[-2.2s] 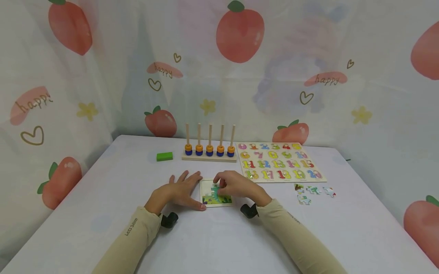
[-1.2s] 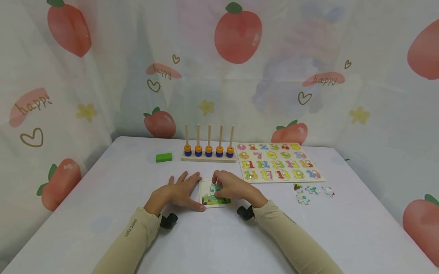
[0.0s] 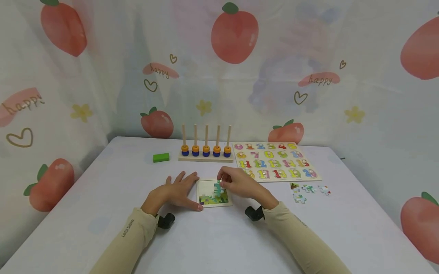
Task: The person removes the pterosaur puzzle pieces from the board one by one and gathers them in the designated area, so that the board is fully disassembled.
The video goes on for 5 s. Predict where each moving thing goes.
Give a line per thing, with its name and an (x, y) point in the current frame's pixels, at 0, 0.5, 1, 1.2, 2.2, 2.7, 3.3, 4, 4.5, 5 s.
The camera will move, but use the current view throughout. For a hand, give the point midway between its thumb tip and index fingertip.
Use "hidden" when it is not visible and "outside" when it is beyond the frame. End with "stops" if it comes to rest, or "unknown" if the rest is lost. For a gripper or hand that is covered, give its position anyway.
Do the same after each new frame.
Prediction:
teal pterosaur body puzzle piece: (217, 188) (231, 189) (249, 187) (255, 187) (296, 188) (313, 191) (312, 198) stops
right hand: (227, 182) (240, 182) (258, 181) (263, 180) (304, 181) (321, 184) (320, 192) (322, 193) (321, 189) (299, 181)

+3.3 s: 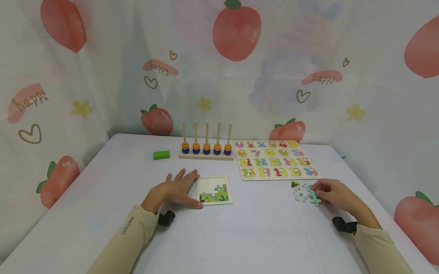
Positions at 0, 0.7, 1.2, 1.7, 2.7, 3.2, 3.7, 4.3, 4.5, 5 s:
right hand: (321, 191) (323, 192) (322, 189) (300, 181) (254, 170) (234, 173) (229, 183) (230, 191) stops

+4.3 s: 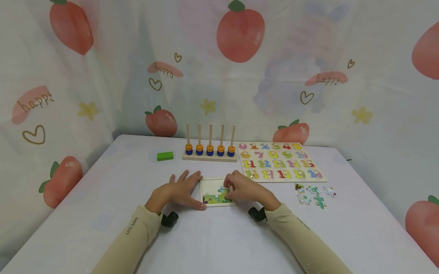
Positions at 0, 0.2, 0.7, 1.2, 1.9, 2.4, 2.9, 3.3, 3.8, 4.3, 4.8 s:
teal and white puzzle piece with red spot: (224, 190) (225, 190) (224, 189) (224, 189) (233, 185) (251, 184) (268, 185) (286, 184) (311, 188) (333, 195) (334, 201)
right hand: (233, 192) (233, 192) (232, 191) (232, 190) (242, 184) (260, 182) (277, 183) (295, 181) (320, 183) (343, 191) (345, 198)

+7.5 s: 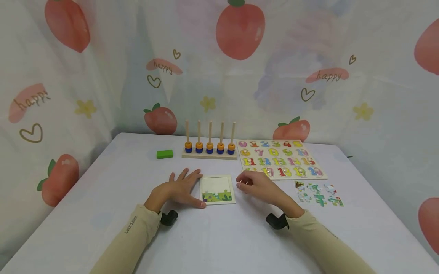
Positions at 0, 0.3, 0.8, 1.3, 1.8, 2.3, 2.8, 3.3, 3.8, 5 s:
green corner puzzle piece with dark patch: (206, 196) (206, 196) (206, 196) (206, 196) (207, 197) (207, 195) (207, 195) (214, 195) (229, 195) (273, 200)
right hand: (245, 184) (232, 185) (220, 187) (217, 192) (215, 196) (216, 194) (215, 190) (222, 188) (238, 189) (280, 194)

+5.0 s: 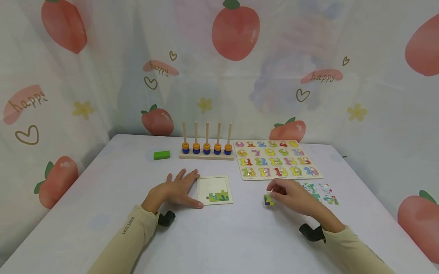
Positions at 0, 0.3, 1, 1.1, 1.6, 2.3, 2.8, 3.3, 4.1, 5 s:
green corner puzzle piece with dark patch: (270, 199) (280, 202) (305, 208) stops
right hand: (276, 193) (287, 196) (311, 202) (313, 202) (313, 203) (311, 201) (290, 194) (265, 190) (235, 190) (224, 197)

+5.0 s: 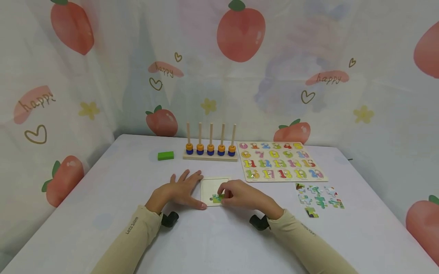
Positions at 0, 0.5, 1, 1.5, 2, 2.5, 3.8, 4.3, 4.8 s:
green and light blue edge puzzle piece: (217, 199) (216, 199) (216, 199) (217, 199) (216, 197) (217, 198) (244, 196) (264, 197) (285, 198)
right hand: (228, 199) (227, 200) (227, 199) (228, 199) (227, 199) (228, 196) (255, 193) (275, 195) (295, 196)

